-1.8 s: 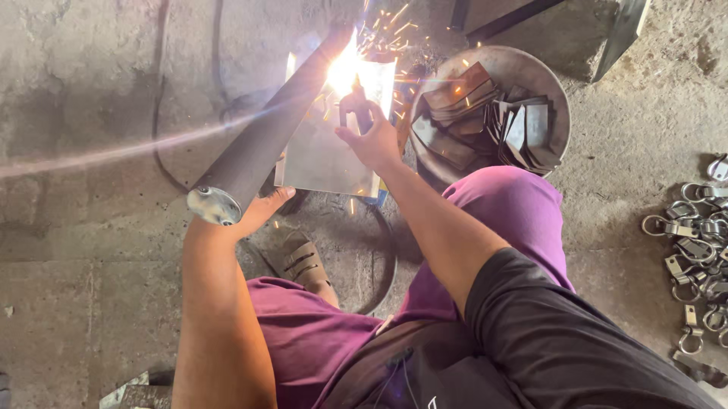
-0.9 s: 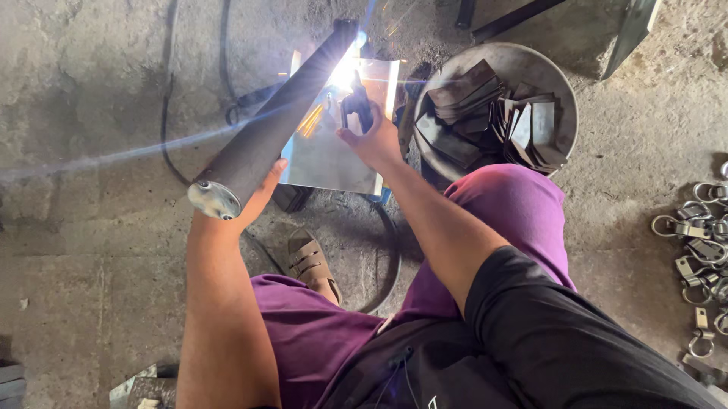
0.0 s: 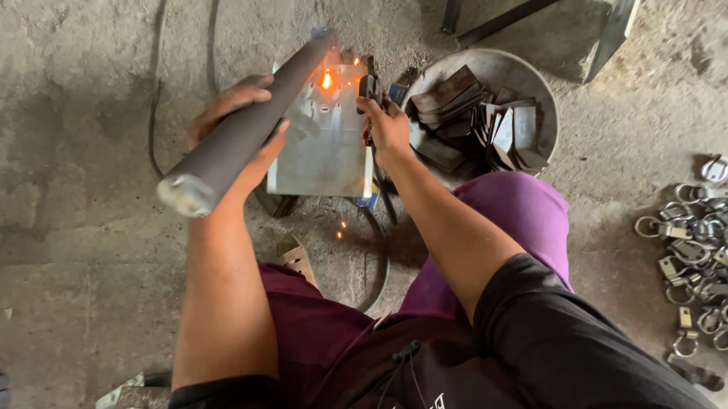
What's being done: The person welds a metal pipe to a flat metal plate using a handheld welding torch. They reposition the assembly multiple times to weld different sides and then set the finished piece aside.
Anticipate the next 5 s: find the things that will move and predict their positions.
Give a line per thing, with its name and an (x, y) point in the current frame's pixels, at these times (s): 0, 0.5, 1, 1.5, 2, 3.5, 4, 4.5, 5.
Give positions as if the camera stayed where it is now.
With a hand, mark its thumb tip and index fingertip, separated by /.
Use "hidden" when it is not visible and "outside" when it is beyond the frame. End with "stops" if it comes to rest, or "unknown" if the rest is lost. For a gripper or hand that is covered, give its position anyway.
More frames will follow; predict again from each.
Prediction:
metal pipe with flat plate: (264, 111) (232, 72) (188, 51) stops
black welding torch (electrode holder): (370, 93) (369, 117) (319, 126) (315, 94) (321, 90) (331, 98) stops
left hand: (287, 121)/(263, 95) (320, 88)/(284, 29) (214, 112)/(190, 81) (216, 129)/(198, 106) (227, 133)/(205, 109) (240, 135)/(213, 127) (236, 138)/(218, 116) (234, 139)/(217, 116) (240, 142)/(221, 128)
right hand: (360, 99)/(366, 107) (369, 114)/(366, 112) (336, 149)/(324, 117) (327, 116)/(323, 90) (333, 113)/(334, 88) (337, 112)/(339, 87) (338, 114)/(341, 93) stops

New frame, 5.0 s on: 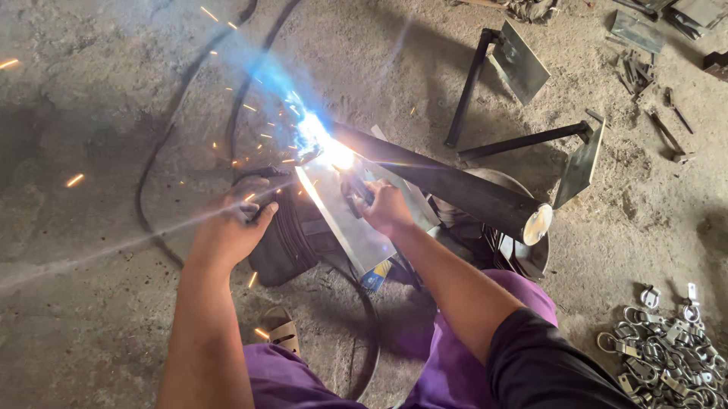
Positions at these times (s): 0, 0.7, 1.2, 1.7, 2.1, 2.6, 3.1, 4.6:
black welding torch (electrode holder): (356, 189) (356, 191) (339, 193) (415, 208) (444, 226) (448, 234) hidden (387, 236)
blue and yellow electrode box: (381, 270) (381, 270) (381, 270) (381, 270) (381, 270) (334, 234) (373, 145) (381, 240)
left hand: (274, 209)/(252, 191) (271, 212)/(252, 188) (264, 221)/(251, 195) (293, 278)/(287, 271) (329, 284)/(325, 282) (353, 273)/(345, 272) (350, 247)/(348, 243) (252, 304)/(240, 299)
right hand: (358, 201)/(365, 184) (358, 204)/(367, 186) (349, 209)/(348, 189) (426, 198)/(413, 201) (460, 203)/(434, 209) (445, 213)/(442, 218) (457, 218)/(445, 213) (391, 248)/(393, 217)

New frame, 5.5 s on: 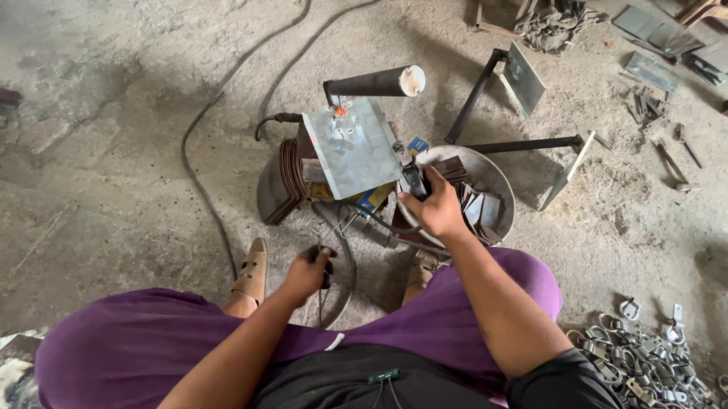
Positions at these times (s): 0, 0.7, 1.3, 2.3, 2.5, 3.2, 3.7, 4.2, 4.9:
black welding torch (electrode holder): (413, 177) (393, 196) (396, 192) (385, 205) (365, 203) (373, 190) (374, 192) (364, 199) (364, 202)
thin welding rod: (320, 278) (293, 213) (314, 211) (359, 165) (339, 160) (349, 151) (345, 156) (340, 161) (341, 164)
left hand: (330, 245)/(338, 253) (333, 198)/(341, 166) (349, 199)/(358, 172) (283, 162)/(272, 144) (296, 171)/(288, 154) (297, 179)/(291, 164) stops
right hand: (401, 197)/(418, 169) (388, 210)/(396, 179) (389, 209)/(397, 178) (363, 228)/(386, 185) (354, 227)/(363, 183) (355, 211)/(374, 175) (360, 212)/(367, 178) (359, 224)/(364, 187) (361, 225)/(365, 189)

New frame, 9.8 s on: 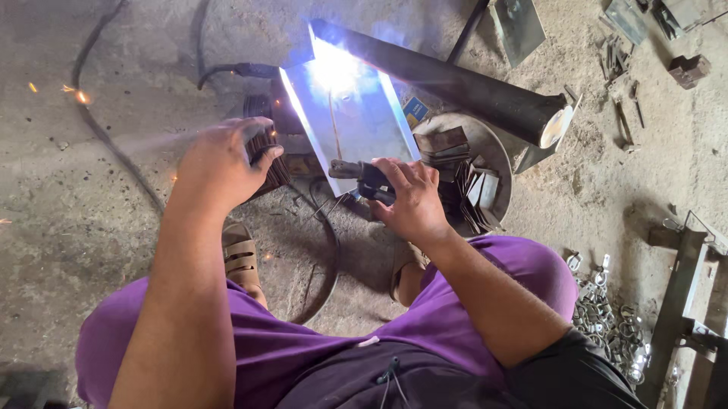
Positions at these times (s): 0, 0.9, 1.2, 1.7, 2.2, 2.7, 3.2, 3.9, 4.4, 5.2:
metal pipe with flat plate: (409, 68) (409, 68) (416, 54) outside (250, 59) (242, 64) stops
black welding torch (electrode holder): (371, 176) (462, 167) (495, 164) (549, 158) (445, 142) (428, 143) (420, 139) (422, 138) stops
thin welding rod: (334, 125) (393, 91) (493, 95) (455, 86) (407, 75) (392, 78) stops
left hand: (281, 150)/(264, 121) (329, 100)/(326, 61) (408, 83)/(440, 42) outside (199, 56)/(151, 27) (210, 53)/(171, 36) (210, 52)/(176, 33) (209, 54)/(175, 37) (207, 56)/(173, 37) (209, 53)/(171, 32)
right hand: (370, 204)/(376, 162) (438, 175)/(464, 150) (489, 151)/(491, 153) (510, 168)/(543, 149) (411, 175)/(462, 125) (397, 169)/(444, 124) (388, 168)/(430, 127) (386, 167)/(434, 127) (387, 166)/(432, 126) (388, 166)/(420, 130)

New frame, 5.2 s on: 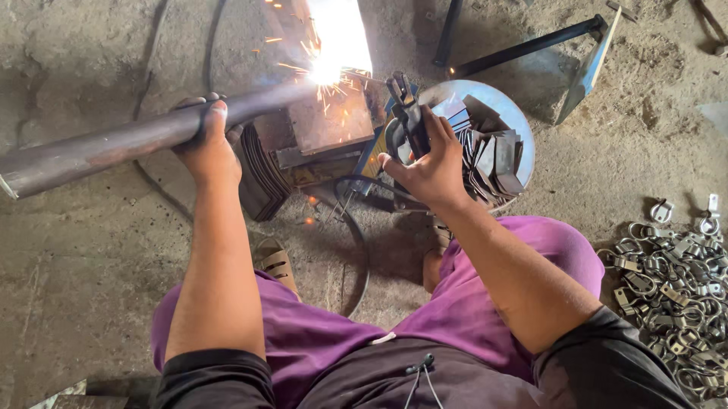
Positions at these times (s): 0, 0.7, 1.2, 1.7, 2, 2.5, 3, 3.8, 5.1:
left hand: (220, 109)/(192, 104) (218, 107)/(192, 105) (222, 109)/(191, 103) (214, 105)/(184, 105) (218, 106)/(189, 101) (214, 103)/(184, 102) (243, 106)/(215, 98) stops
right hand: (384, 159)/(411, 115) (385, 157)/(423, 105) (384, 159)/(420, 108) (384, 152)/(425, 100) (384, 158)/(421, 106) (384, 153)/(422, 103) (387, 155)/(416, 90) stops

